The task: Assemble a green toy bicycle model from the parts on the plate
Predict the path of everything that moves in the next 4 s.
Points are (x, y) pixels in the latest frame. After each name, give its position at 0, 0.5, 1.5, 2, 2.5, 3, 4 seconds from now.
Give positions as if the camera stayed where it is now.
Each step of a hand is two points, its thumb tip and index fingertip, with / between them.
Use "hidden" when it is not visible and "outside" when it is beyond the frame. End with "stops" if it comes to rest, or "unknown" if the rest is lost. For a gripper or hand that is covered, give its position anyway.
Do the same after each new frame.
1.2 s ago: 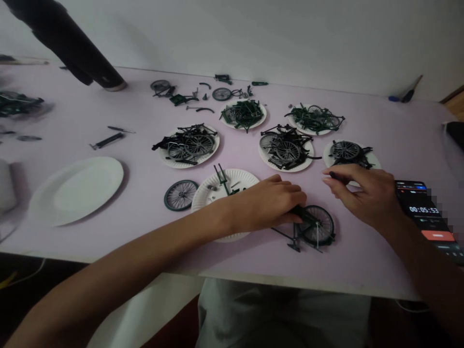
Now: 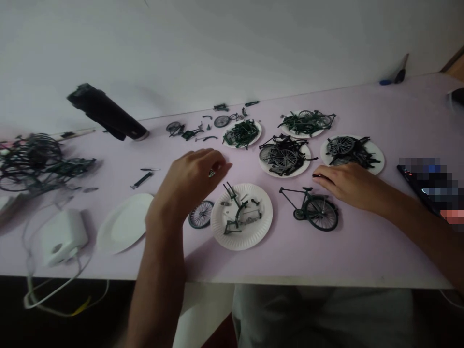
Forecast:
left hand: (231, 165)/(224, 172) (256, 204)/(258, 201) (287, 201)/(296, 203) (295, 211)/(300, 215) (299, 213)/(304, 212) (302, 217)/(301, 216) (297, 209)/(296, 212)

